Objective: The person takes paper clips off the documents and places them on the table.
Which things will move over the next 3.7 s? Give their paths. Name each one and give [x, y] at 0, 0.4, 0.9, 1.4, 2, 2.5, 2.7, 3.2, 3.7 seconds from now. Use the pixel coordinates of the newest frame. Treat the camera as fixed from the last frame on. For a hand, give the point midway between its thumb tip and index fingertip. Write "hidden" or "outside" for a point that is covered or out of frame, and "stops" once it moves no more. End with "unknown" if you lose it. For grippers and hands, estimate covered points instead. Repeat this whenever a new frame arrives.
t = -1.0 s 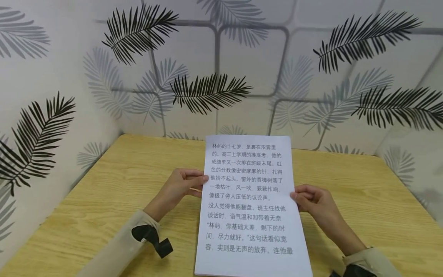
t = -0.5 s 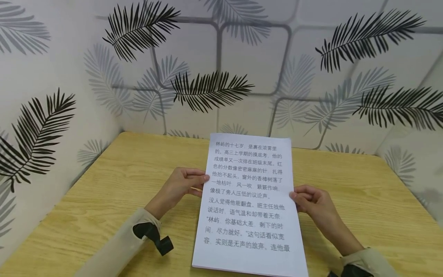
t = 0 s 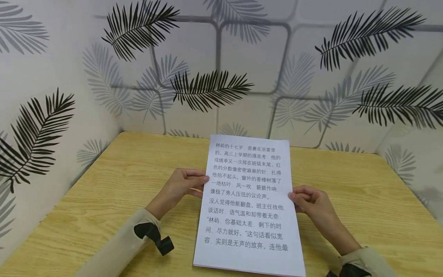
stack of white printed documents: [249, 202] [249, 203] [249, 203] [248, 205] [247, 208] [246, 211] [246, 212] [246, 217] [245, 218]
left hand: [212, 175] [213, 176] [212, 178] [212, 179] [213, 181] [213, 184] [213, 184] [214, 187] [212, 190]
right hand: [284, 190] [283, 191] [283, 191] [282, 192] [281, 194] [280, 196] [280, 196] [277, 200] [277, 202]

